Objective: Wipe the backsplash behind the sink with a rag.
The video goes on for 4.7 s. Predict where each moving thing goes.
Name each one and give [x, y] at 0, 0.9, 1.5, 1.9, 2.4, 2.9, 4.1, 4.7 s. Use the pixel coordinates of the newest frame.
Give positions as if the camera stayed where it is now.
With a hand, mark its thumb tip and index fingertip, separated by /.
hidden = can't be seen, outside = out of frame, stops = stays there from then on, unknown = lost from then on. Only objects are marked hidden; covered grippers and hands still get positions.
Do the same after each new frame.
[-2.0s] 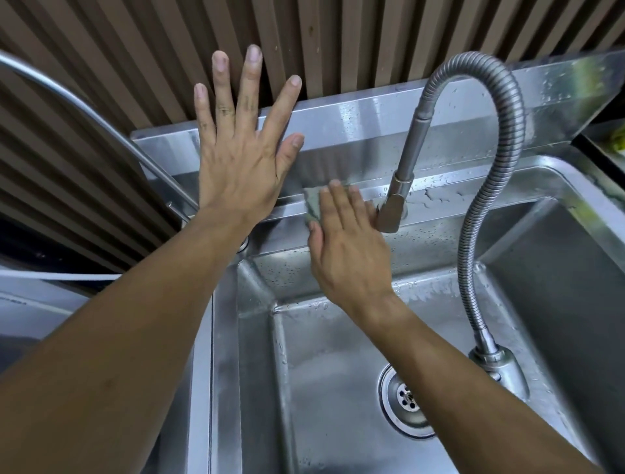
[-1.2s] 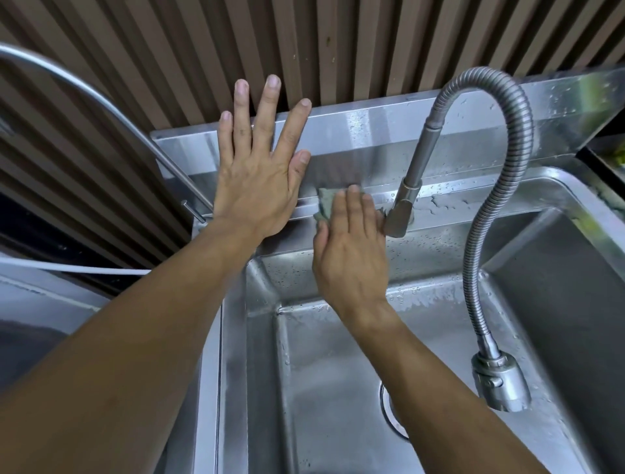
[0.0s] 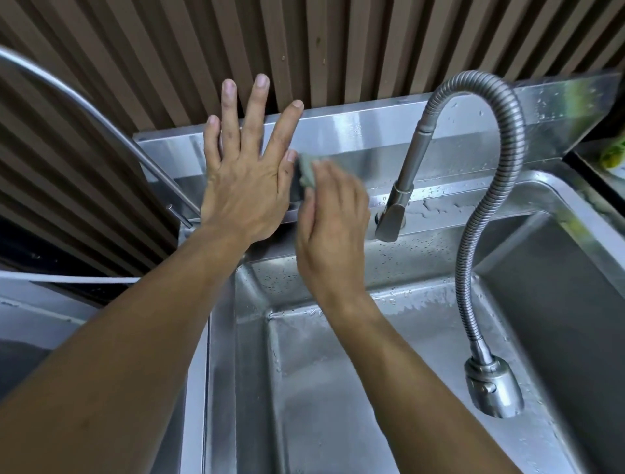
gray-green rag: [310, 171] [315, 228] [527, 119] [390, 121] [374, 128] [436, 114] [519, 83] [435, 112]
left hand: [284, 149]/[287, 99] [284, 149]/[286, 99] [328, 159]/[329, 103] [330, 154]/[327, 101] [326, 156]/[301, 101] [330, 159]/[298, 103] [364, 146]/[380, 83] [362, 148]/[377, 85]
right hand: [315, 193]/[321, 167] [328, 242]/[326, 216] [541, 140]/[537, 108] [412, 142]/[409, 94] [404, 148]/[376, 119] [446, 132]/[450, 88] [512, 103]/[538, 66] [431, 138]/[447, 88]

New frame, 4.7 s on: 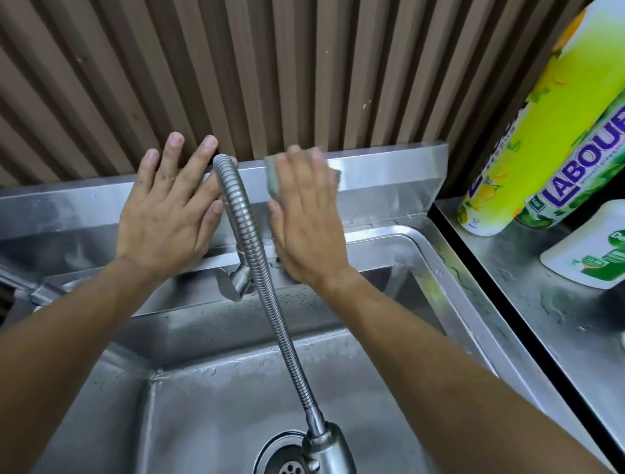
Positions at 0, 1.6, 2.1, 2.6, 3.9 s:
gray-green rag: [279, 176] [181, 234] [196, 229] [213, 223] [295, 176]
left hand: [220, 206]/[221, 151] [188, 274]/[134, 183] [203, 281]/[134, 186] [208, 271]/[163, 187] [243, 200]/[261, 160]
right hand: [278, 199]/[289, 155] [236, 243]/[192, 243] unknown

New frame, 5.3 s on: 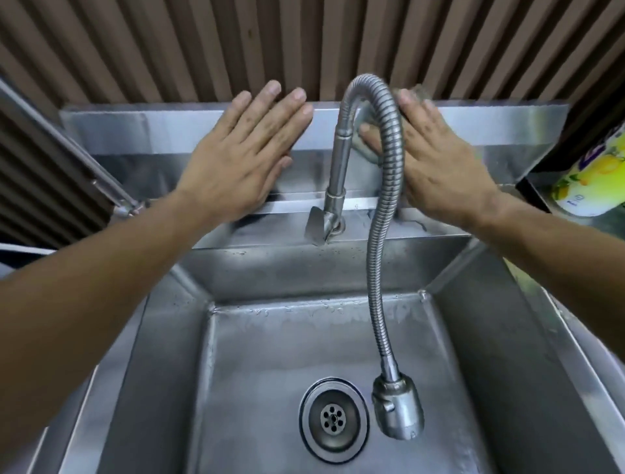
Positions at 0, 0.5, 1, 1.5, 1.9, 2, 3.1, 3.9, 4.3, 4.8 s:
gray-green rag: [369, 132] [346, 195] [316, 200] [348, 213] [376, 202] [383, 196] [395, 190] [464, 184] [465, 180] [451, 188]
left hand: [284, 151]/[300, 99] [251, 176]/[253, 119] [267, 187]/[253, 122] [268, 199]/[255, 130] [294, 208]/[317, 164] [293, 209]/[318, 172] [384, 152]/[434, 123] [383, 153]/[434, 122] [419, 154]/[475, 125] [421, 159]/[483, 119]
right hand: [389, 154]/[371, 114] [389, 203]/[357, 166] [367, 216]/[334, 185] [363, 232]/[342, 194] [383, 226]/[378, 192] [387, 224]/[389, 191] [385, 214]/[397, 190] [443, 206]/[482, 184] [430, 196]/[481, 181] [415, 203]/[470, 183]

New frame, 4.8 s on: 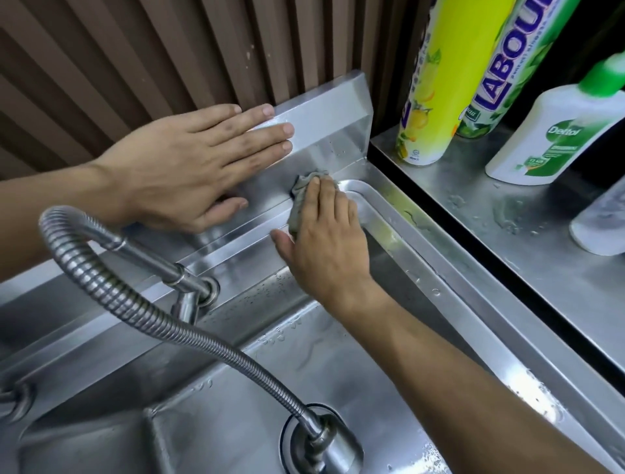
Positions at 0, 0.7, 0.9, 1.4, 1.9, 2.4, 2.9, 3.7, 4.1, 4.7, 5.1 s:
gray-green rag: [305, 193] [323, 183] [330, 176] [294, 200] [294, 215] [319, 195] [302, 136] [265, 218] [345, 169] [298, 135] [368, 105]
left hand: [250, 193]/[285, 129] [248, 194]/[286, 129] [249, 194]/[287, 129] [247, 194]/[286, 130] [248, 197]/[285, 131] [250, 199]/[284, 123] [251, 196]/[270, 101] [244, 182]/[281, 125] [245, 181]/[282, 124] [229, 166]/[273, 112] [244, 174]/[278, 119]
right hand: [278, 225]/[321, 179] [327, 189]/[332, 178] [342, 207]/[330, 170] [295, 213]/[296, 206] [297, 210]/[303, 212] [324, 178]/[316, 190] [291, 168]/[304, 122] [272, 246]/[267, 213] [334, 194]/[352, 158] [278, 157]/[312, 126] [348, 133]/[375, 108]

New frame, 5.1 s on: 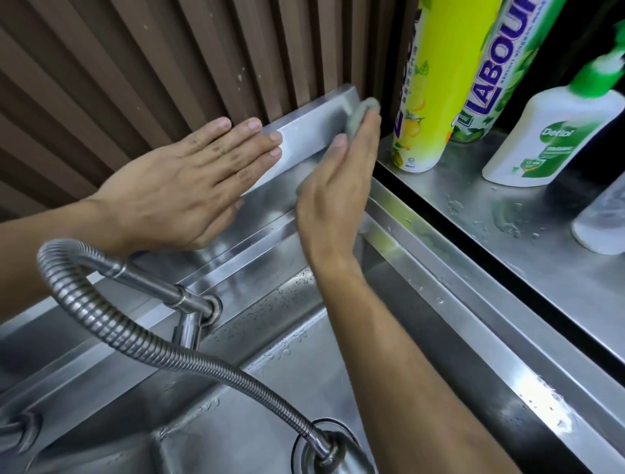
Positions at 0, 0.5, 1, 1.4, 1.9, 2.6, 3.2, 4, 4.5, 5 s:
gray-green rag: [360, 117] [324, 151] [320, 197] [332, 207] [289, 231] [349, 199] [347, 198] [338, 273] [348, 305] [378, 338]
left hand: [240, 192]/[271, 137] [238, 194]/[275, 139] [227, 194]/[273, 138] [230, 195]/[272, 142] [232, 198]/[273, 145] [286, 199]/[330, 151] [321, 169]/[354, 125] [292, 186]/[325, 147] unknown
right hand: [342, 146]/[367, 120] [293, 166]/[336, 148] [318, 193]/[344, 169] [298, 237]/[325, 210] [283, 251]/[289, 228] [345, 208]/[377, 181] [344, 208]/[373, 178] [315, 284]/[326, 255] [320, 334]/[349, 283] [401, 372]/[372, 330]

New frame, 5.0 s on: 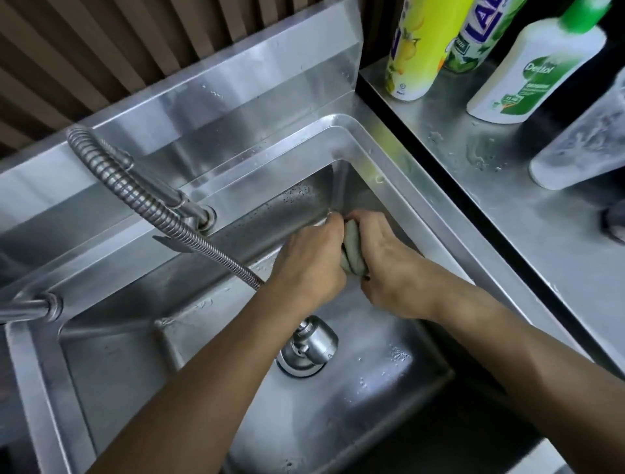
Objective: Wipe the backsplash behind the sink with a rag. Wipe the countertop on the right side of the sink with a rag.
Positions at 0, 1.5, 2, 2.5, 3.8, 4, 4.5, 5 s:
gray-green rag: [352, 247] [332, 237] [331, 122] [253, 63] [242, 97] [191, 152] [187, 182] [210, 174]
left hand: [342, 264]/[347, 237] [306, 251]/[308, 220] unknown
right hand: [367, 273]/[347, 238] [319, 259]/[325, 244] [318, 144]/[336, 122] [247, 93]/[252, 43] [239, 127]/[255, 68] [206, 170]/[190, 119] [196, 168]/[189, 113] [228, 192]/[214, 147]

